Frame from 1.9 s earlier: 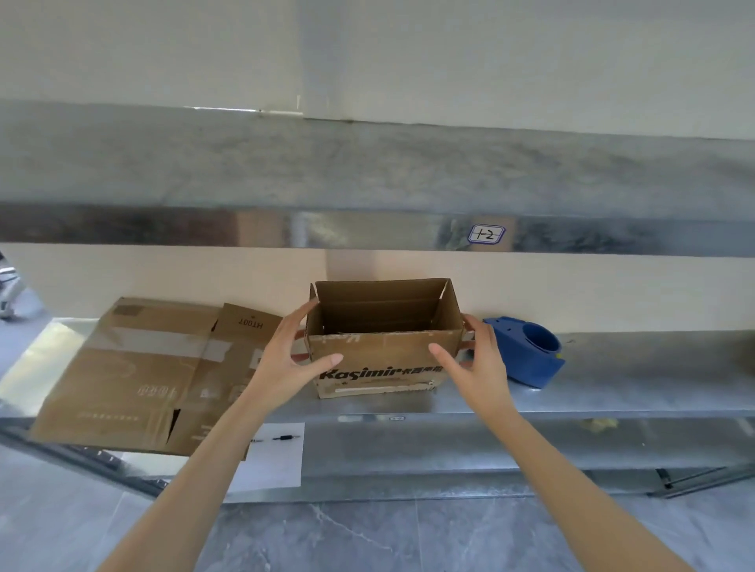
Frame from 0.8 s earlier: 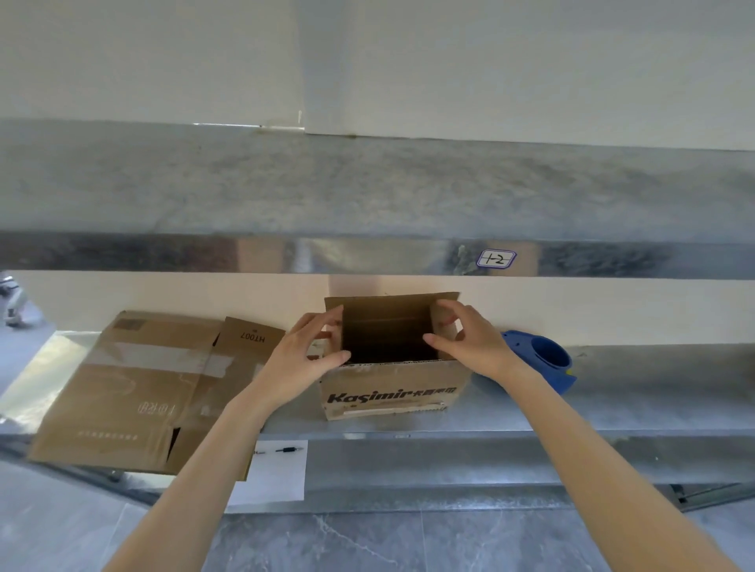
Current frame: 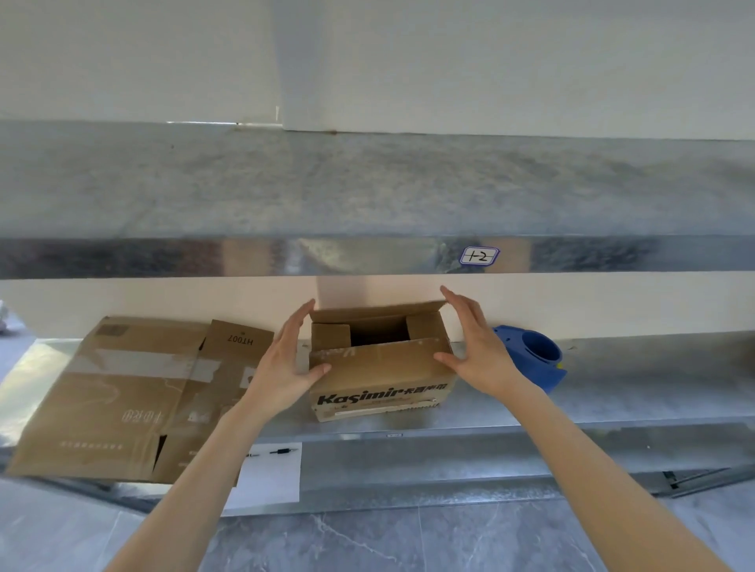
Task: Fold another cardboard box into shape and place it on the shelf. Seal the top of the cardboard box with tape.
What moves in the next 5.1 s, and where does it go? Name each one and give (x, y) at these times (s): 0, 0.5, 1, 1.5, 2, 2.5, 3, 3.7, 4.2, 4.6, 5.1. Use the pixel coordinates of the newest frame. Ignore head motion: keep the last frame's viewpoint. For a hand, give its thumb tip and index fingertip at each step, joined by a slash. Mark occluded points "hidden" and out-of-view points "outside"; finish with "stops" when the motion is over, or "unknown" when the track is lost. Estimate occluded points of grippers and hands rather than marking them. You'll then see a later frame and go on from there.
blue tape dispenser: (531, 356) (531, 356) (531, 356) (511, 357) (515, 358) (515, 358) (499, 340) (384, 341) (379, 335) (374, 341) (426, 346)
left hand: (331, 366)/(314, 301) (332, 368)/(335, 339) (362, 369)/(363, 346) (368, 369)/(365, 350) (366, 369)/(366, 351) (366, 366)/(365, 350) (347, 372)/(350, 350) (329, 358)/(332, 334) (328, 339)/(354, 321) (327, 336)/(343, 333) (295, 334)/(297, 335)
right hand: (435, 353)/(444, 287) (428, 361)/(432, 342) (429, 361)/(434, 341) (512, 372)/(516, 339) (506, 371)/(504, 328) (505, 370)/(497, 331) (488, 361)/(481, 305) (390, 356)/(368, 313) (388, 362)/(361, 321) (384, 361)/(359, 315) (435, 355)/(412, 306)

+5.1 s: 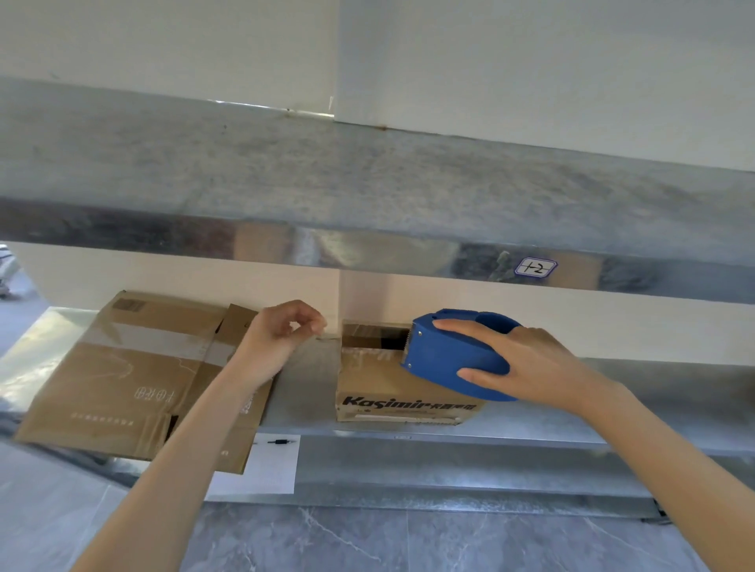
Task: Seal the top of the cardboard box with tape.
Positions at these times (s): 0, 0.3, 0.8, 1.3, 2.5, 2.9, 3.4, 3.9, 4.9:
blue tape dispenser: (462, 353) (474, 367) (477, 363) (459, 358) (455, 351) stops
left hand: (319, 326)/(322, 328) (346, 356)/(337, 331) (347, 355)/(338, 337) (344, 355)/(338, 334) (336, 342)/(335, 351) (335, 347)/(323, 336) (379, 363)/(343, 326) (394, 400)/(340, 332) (411, 409)/(382, 327)
right hand: (461, 362)/(445, 310) (469, 380)/(457, 329) (462, 363)/(445, 326) (439, 351)/(422, 327) (434, 344)/(413, 322) (435, 343)/(412, 321) (434, 343)/(412, 320) (434, 341)/(413, 319) (430, 350)/(415, 324)

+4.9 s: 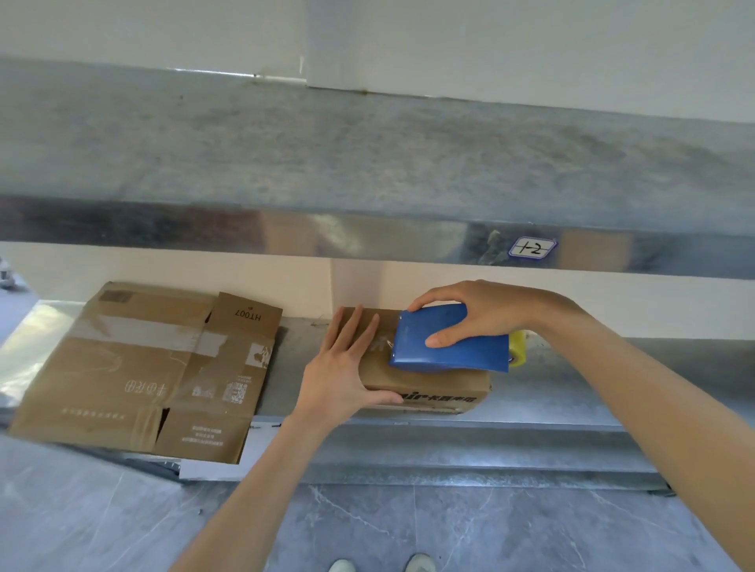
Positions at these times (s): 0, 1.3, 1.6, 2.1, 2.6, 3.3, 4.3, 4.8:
blue tape dispenser: (453, 339) (481, 338) (489, 339) (553, 354) (575, 362) (534, 359) (506, 353) (520, 355)
left hand: (407, 397)/(375, 313) (389, 396)/(381, 312) (386, 393)/(381, 312) (363, 401)/(366, 317) (363, 404)/(367, 319) (367, 402)/(373, 320) (376, 401)/(372, 323) (387, 408)/(385, 315)
right hand: (423, 337)/(408, 310) (451, 336)/(425, 312) (461, 337)/(433, 310) (528, 354)/(497, 320) (549, 360)/(521, 329) (503, 359)/(477, 330) (495, 357)/(500, 321) (413, 356)/(404, 317)

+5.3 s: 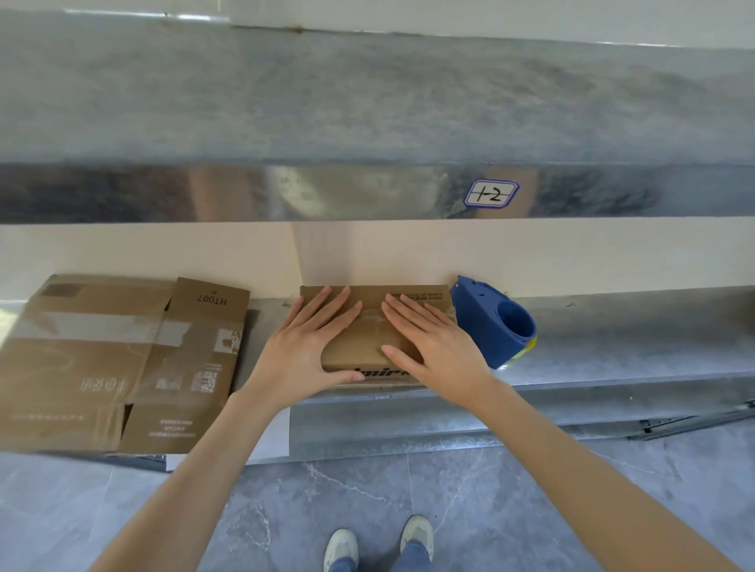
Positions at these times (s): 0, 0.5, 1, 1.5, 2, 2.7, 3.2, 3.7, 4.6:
left hand: (367, 371)/(357, 299) (364, 373)/(349, 298) (371, 350)/(336, 286) (349, 311)/(300, 270) (338, 310)/(308, 277) (333, 306)/(303, 269) (357, 312)/(313, 263) (355, 315)/(305, 270) (340, 315)/(294, 318)
right hand: (387, 341)/(386, 303) (392, 342)/(408, 290) (392, 332)/(418, 268) (393, 306)/(430, 260) (409, 300)/(438, 260) (414, 299)/(429, 260) (384, 311)/(402, 270) (401, 301)/(404, 272) (421, 318)/(415, 291)

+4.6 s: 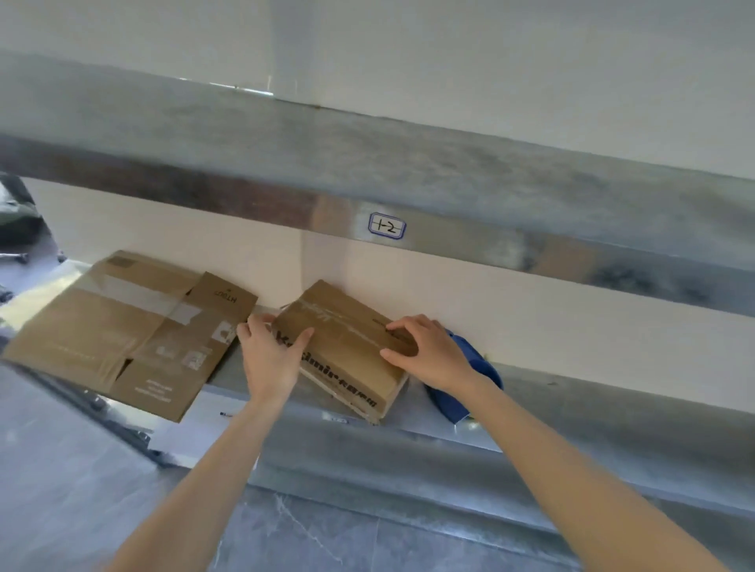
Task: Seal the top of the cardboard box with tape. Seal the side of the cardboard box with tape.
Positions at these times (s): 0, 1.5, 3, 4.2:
brown Kasimir cardboard box: (346, 349) (363, 357) (372, 363) (372, 363)
blue tape dispenser: (465, 377) (458, 369) (451, 397) (528, 405)
left hand: (314, 328)/(277, 321) (348, 393)/(316, 351) (374, 399)/(395, 369) (347, 423)/(346, 397)
right hand: (381, 347)/(386, 325) (453, 376)/(458, 344) (462, 427)/(431, 380) (519, 424)/(487, 378)

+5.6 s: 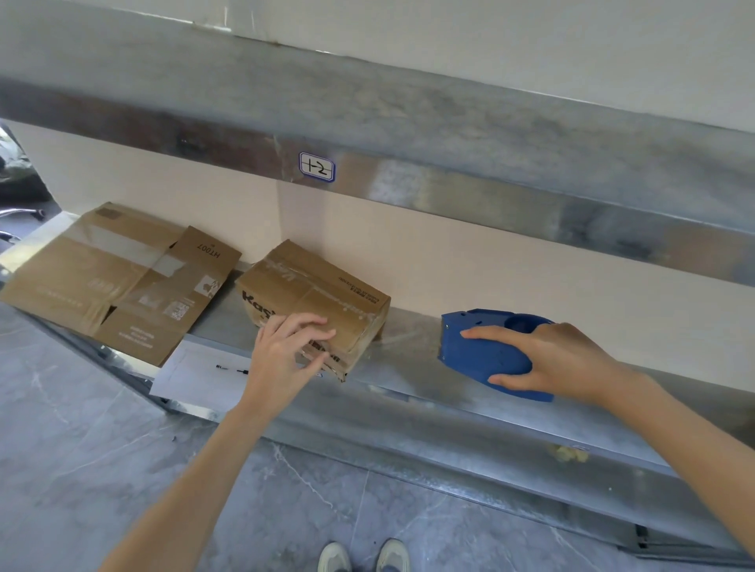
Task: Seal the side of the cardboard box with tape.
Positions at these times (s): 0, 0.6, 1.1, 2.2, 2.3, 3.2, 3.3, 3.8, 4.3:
blue tape dispenser: (495, 351) (490, 342) (488, 340) (476, 331) (465, 334) (435, 333) (440, 330) (423, 332) (413, 333)
left hand: (330, 350)/(332, 334) (324, 348)/(329, 337) (325, 341)/(329, 336) (350, 371)/(340, 335) (340, 376)/(335, 341) (313, 379)/(311, 344) (314, 378)/(312, 344) (315, 379)/(313, 344) (322, 381)/(322, 344)
right hand: (487, 369)/(465, 324) (481, 358)/(458, 315) (479, 356)/(457, 312) (468, 348)/(441, 308) (457, 351)/(429, 310) (431, 348)/(400, 316) (435, 346)/(402, 314) (415, 348)/(382, 315) (401, 345)/(369, 314)

